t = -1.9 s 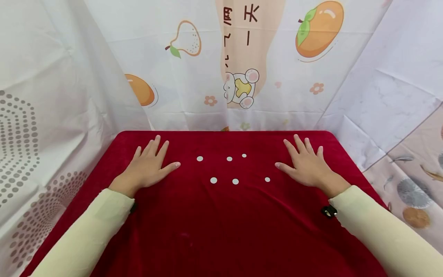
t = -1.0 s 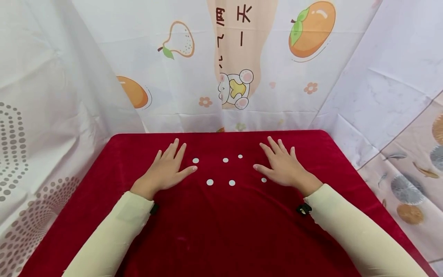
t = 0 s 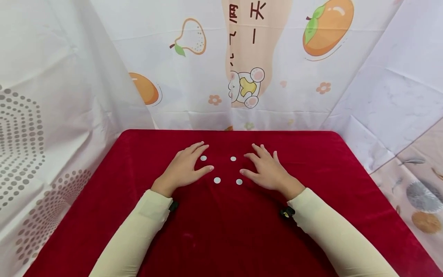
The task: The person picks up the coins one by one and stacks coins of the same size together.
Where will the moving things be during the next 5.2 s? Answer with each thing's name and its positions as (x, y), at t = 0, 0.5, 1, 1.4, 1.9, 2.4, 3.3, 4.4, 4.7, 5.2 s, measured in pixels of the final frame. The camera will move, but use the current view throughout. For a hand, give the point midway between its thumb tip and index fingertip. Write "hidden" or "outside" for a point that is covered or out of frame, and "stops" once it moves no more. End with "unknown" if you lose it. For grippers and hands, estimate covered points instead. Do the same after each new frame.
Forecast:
large silver coin: (217, 180) (217, 180) (217, 180) (217, 180) (217, 180) (217, 180) (218, 182) (218, 181) (220, 180) (228, 181)
left hand: (208, 157) (211, 170) (211, 178) (210, 183) (210, 184) (211, 184) (212, 185) (216, 184) (217, 184) (225, 184)
right hand: (242, 164) (233, 169) (227, 177) (222, 182) (221, 182) (220, 182) (218, 182) (218, 182) (220, 183) (228, 184)

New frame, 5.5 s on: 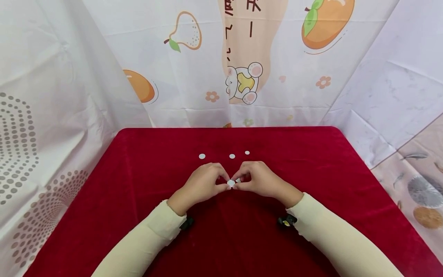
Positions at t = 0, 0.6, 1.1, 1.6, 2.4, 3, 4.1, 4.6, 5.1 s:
large silver coin: (231, 183) (236, 191) stops
left hand: (228, 187) (233, 195) (234, 194) (233, 197) (233, 197) (232, 197) (227, 180) (211, 159) (204, 154)
right hand: (231, 187) (236, 196) stops

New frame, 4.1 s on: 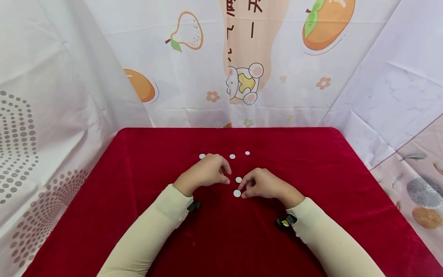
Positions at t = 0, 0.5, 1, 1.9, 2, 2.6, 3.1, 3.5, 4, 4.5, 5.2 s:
left hand: (228, 180) (212, 159) (205, 154) (199, 157) (199, 156) (199, 156) (199, 157) (200, 158) (200, 160) stops

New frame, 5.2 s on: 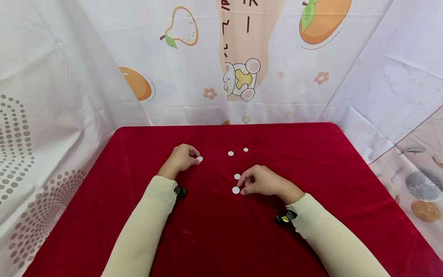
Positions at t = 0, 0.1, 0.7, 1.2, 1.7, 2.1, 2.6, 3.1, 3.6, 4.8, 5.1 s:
large silver coin: (199, 158) (199, 158) (200, 159) (201, 158) (209, 161) (216, 164) (223, 169) (228, 174) (231, 179) (234, 186) (235, 187)
left hand: (197, 160) (197, 160) (198, 161) (198, 160) (206, 163) (214, 166) (222, 172) (226, 178) (229, 183) (233, 188) (233, 189)

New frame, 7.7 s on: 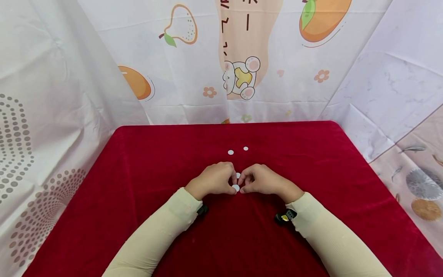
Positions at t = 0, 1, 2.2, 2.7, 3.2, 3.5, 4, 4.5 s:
right hand: (239, 191) (237, 191) (237, 189) (238, 177) stops

